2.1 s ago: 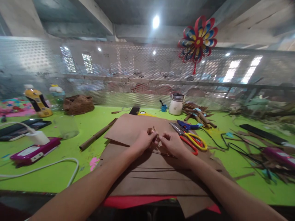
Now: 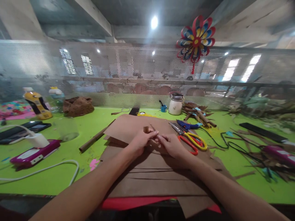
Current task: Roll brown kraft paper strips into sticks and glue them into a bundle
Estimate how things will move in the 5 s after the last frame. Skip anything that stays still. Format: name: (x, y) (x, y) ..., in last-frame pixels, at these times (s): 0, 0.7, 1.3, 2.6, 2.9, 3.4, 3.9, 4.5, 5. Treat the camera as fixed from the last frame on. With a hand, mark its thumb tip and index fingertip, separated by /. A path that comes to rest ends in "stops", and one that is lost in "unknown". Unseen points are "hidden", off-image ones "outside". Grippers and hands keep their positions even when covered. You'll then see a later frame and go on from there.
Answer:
pleated brown kraft paper piece: (151, 131) (149, 131) (152, 134) (152, 142) (153, 141) (154, 138) (155, 135) (158, 136) (158, 136)
left hand: (159, 133)/(158, 137) (155, 128)/(155, 132) (148, 126)/(150, 131) (154, 128)/(162, 131) (157, 130)/(167, 134) (155, 129)/(158, 131) (162, 137)/(162, 142) (163, 139)/(162, 143) (163, 140)/(162, 143)
right hand: (157, 137)/(157, 145) (159, 138)/(157, 139) (160, 136)/(159, 144) (160, 136)/(157, 138) (158, 138)/(154, 134) (161, 134)/(161, 136) (162, 133)/(161, 134) (163, 132)/(165, 137) (162, 133)/(163, 138)

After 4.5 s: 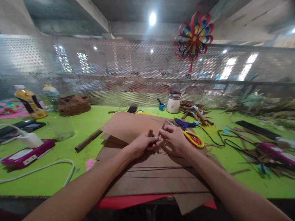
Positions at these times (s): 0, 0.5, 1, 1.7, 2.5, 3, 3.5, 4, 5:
left hand: (160, 138)/(159, 142) (160, 138)/(159, 141) (158, 137)/(154, 141) (158, 137)/(156, 141) (156, 137)/(153, 140) (156, 136)/(160, 139) (159, 135)/(160, 140) (160, 136)/(161, 142) (160, 146)/(162, 149)
right hand: (161, 131)/(162, 135) (159, 132)/(161, 136) (158, 134)/(159, 138) (160, 129)/(163, 135) (157, 139)/(156, 141) (160, 130)/(162, 135) (160, 129)/(157, 135) (160, 130)/(161, 137) (154, 137)/(154, 137)

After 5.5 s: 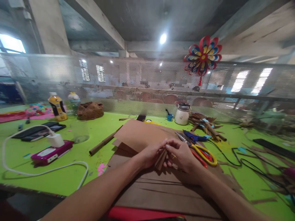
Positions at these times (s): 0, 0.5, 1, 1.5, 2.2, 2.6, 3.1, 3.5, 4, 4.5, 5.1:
pleated brown kraft paper piece: (161, 158) (160, 157) (168, 151) (169, 152) (169, 150) (171, 145) (171, 146) (171, 145) (169, 142) stops
left hand: (167, 140)/(175, 154) (166, 146)/(169, 150) (167, 146)/(168, 153) (171, 149)/(168, 153) (171, 148)/(170, 153) (171, 147)/(171, 151) (171, 148)/(171, 151) (171, 146)/(172, 150) (171, 146)/(169, 149) (169, 146)/(167, 146) (168, 144)/(164, 146)
right hand: (166, 146)/(164, 148) (164, 147)/(163, 148) (172, 141)/(171, 141) (172, 138)/(169, 142) unknown

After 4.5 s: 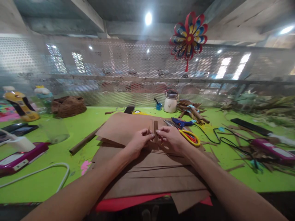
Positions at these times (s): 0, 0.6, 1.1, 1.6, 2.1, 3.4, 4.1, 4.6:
pleated brown kraft paper piece: (155, 132) (154, 133) (154, 133) (152, 132) (153, 131) (158, 134) (157, 133) (147, 124)
scissors with red and yellow handles: (185, 134) (185, 134) (185, 134) (185, 134) (185, 134) (185, 134) (185, 134) (179, 137)
left hand: (155, 135)/(153, 136) (154, 134)/(150, 137) (153, 132)/(151, 135) (149, 129)/(146, 132) (148, 126)/(146, 130) (156, 133)/(158, 132) (153, 130)/(152, 134) (143, 122)/(141, 126)
right hand: (156, 133)/(157, 136) (156, 133)/(157, 136) (155, 134)/(159, 137) (156, 134)/(160, 137) (157, 132)/(159, 136) (163, 123)/(161, 127) (165, 121)/(162, 125) (172, 127)/(173, 130)

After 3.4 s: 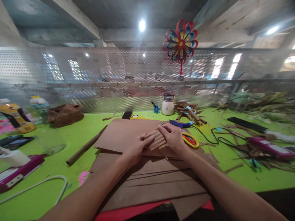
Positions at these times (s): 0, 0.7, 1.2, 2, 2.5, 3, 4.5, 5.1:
pleated brown kraft paper piece: (157, 139) (156, 137) (145, 129) (141, 128) (135, 120) (138, 120) (139, 122) (139, 122)
scissors with red and yellow handles: (188, 139) (188, 139) (177, 141) (179, 135) (164, 144) (156, 148) stops
left hand: (154, 138)/(156, 137) (151, 135)/(150, 139) (141, 128)/(140, 131) (136, 128)/(136, 132) (130, 121)/(130, 126) (132, 121)/(133, 125) (132, 122)/(132, 128) (134, 124)/(133, 129)
right hand: (161, 127)/(159, 131) (163, 126)/(160, 129) (171, 130)/(172, 133) (182, 137)/(180, 134) (158, 146)/(158, 140) (150, 145)/(151, 140) (151, 146)/(154, 145) (152, 145)/(154, 147)

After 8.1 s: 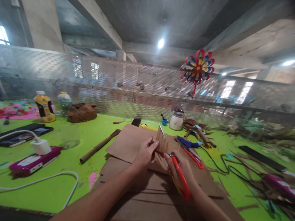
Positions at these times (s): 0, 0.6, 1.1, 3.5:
pleated brown kraft paper piece: (163, 142) (164, 150) (165, 153) (159, 151)
scissors with red and yellow handles: hidden (184, 157) (200, 160) (200, 160)
left hand: (159, 142)/(156, 147) (161, 145)/(159, 150) (163, 147)/(162, 152) (161, 153)/(164, 147)

